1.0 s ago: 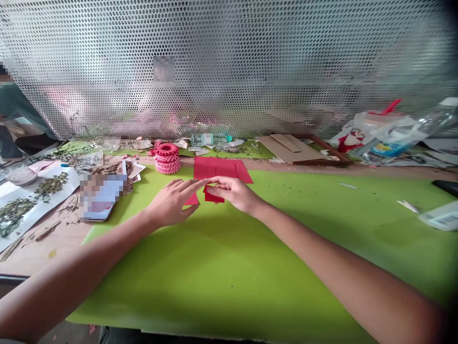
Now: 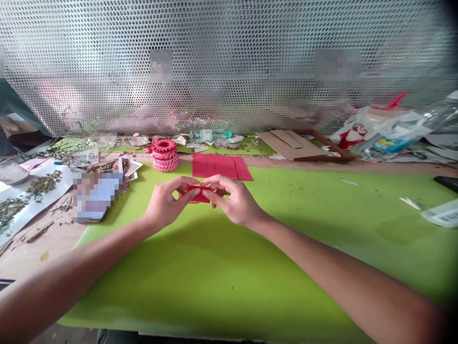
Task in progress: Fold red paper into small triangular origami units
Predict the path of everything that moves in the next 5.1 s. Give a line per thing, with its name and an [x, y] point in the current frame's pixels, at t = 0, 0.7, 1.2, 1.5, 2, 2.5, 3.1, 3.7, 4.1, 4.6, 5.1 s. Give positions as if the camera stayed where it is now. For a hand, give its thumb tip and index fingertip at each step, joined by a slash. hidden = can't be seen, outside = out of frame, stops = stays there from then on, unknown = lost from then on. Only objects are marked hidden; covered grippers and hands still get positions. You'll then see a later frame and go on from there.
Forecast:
left hand: [198, 190]/[199, 185] [200, 195]/[191, 183] [189, 193]/[194, 199] [194, 191]/[196, 185] [204, 214]/[206, 186] [198, 194]/[201, 187] [196, 190]/[196, 185] [195, 189]/[194, 186] [195, 188]/[195, 185] [195, 187]/[195, 188] [198, 190]/[197, 193]
right hand: [202, 192]/[200, 187] [208, 182]/[207, 180] [201, 192]/[200, 187] [201, 192]/[203, 187] [200, 193]/[196, 194] [205, 186]/[197, 192] [203, 190]/[200, 183] [206, 188]/[201, 185] [206, 188]/[200, 185] [206, 186]/[201, 187] [198, 196]/[198, 197]

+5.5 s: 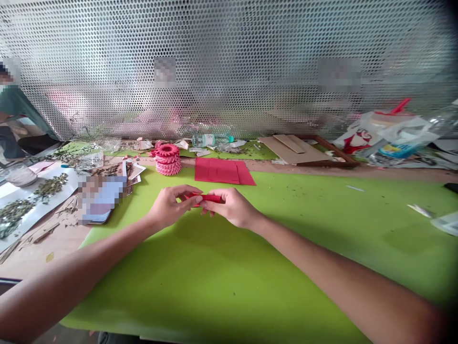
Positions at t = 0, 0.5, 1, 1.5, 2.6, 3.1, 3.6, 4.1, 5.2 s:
small red paper piece: [206, 198] [207, 193] [207, 194] [200, 189] [200, 192] [201, 197] [203, 196] [202, 192] [204, 215]
left hand: [202, 198]/[201, 194] [199, 198]/[199, 179] [201, 199]/[199, 209] [198, 191]/[194, 204] [190, 189]/[190, 191] [195, 193]/[195, 196] [193, 193]/[195, 197] [192, 193]/[193, 196] [202, 203]/[202, 206]
right hand: [198, 204]/[199, 207] [201, 200]/[201, 202] [200, 200]/[202, 204] [206, 198]/[204, 186] [208, 192]/[207, 194] [207, 195]/[205, 196] [205, 198]/[202, 194] [208, 191]/[208, 199] [209, 209]/[198, 210]

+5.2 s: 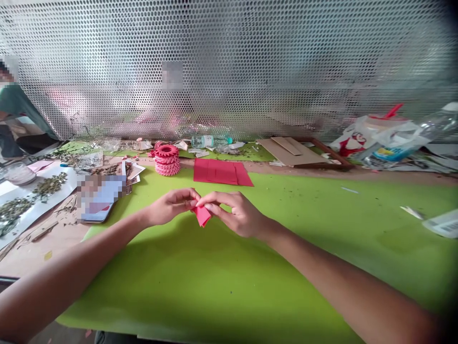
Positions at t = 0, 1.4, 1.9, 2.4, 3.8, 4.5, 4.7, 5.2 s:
small red paper piece: [203, 214] [203, 203] [203, 202] [202, 199] [201, 198] [199, 193] [197, 192] [201, 193]
left hand: [201, 203]/[201, 206] [201, 202]/[202, 204] [201, 204]/[203, 203] [194, 196]/[200, 197] [200, 194]/[199, 199] [196, 190]/[196, 193] [196, 190]/[194, 194] [197, 195]/[194, 198]
right hand: [207, 208]/[197, 209] [206, 203]/[207, 208] [208, 202]/[210, 209] [208, 201]/[203, 199] [205, 195]/[206, 201] [205, 196]/[204, 202] [204, 196]/[205, 200] [202, 195]/[200, 195]

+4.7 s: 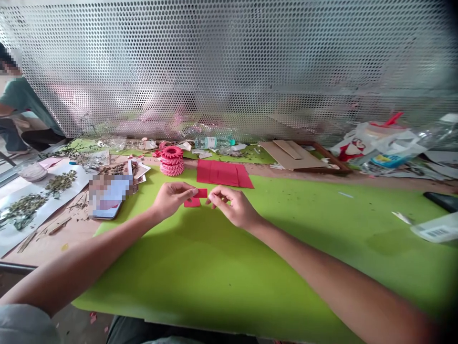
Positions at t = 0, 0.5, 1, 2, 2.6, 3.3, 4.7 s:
small red paper piece: [200, 193] [204, 194] [207, 197] [202, 195] [206, 199] [209, 203] [209, 204]
left hand: [200, 192]/[197, 195] [201, 196]/[198, 199] [206, 202]/[198, 203] [200, 194]/[198, 188] [200, 198]/[203, 199] [204, 204]/[203, 201] [209, 206]/[200, 214]
right hand: [208, 197]/[208, 201] [205, 197]/[204, 197] [209, 203]/[202, 196] [209, 203]/[204, 203] [214, 202]/[207, 196] [208, 200]/[207, 205] [209, 197]/[208, 210]

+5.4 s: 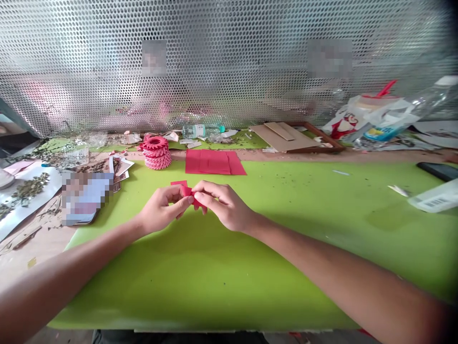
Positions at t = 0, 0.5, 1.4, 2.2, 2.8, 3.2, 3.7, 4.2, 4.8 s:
small red paper piece: [191, 196] [195, 198] [195, 196] [191, 208] [195, 207] [192, 205] [190, 207] [191, 211] [190, 212]

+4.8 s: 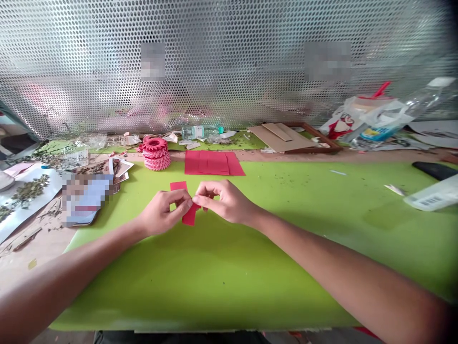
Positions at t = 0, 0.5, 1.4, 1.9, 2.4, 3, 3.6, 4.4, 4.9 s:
small red paper piece: [190, 212] [188, 205] [188, 193] [191, 197] [193, 199] [194, 202] [195, 206] stops
left hand: [193, 201]/[188, 214] [190, 195]/[186, 207] [190, 193]/[187, 188] [184, 186]/[192, 193] [192, 189]/[192, 197] [199, 204]/[190, 203] [198, 207]/[190, 209] [199, 205]/[192, 214] [198, 207]/[189, 216]
right hand: [192, 200]/[198, 207] [194, 196]/[197, 201] [194, 195]/[197, 203] [194, 192]/[194, 199] [195, 197]/[195, 203] [195, 200]/[196, 207] [193, 199]/[197, 208] [194, 198]/[197, 207] [196, 202]/[199, 210]

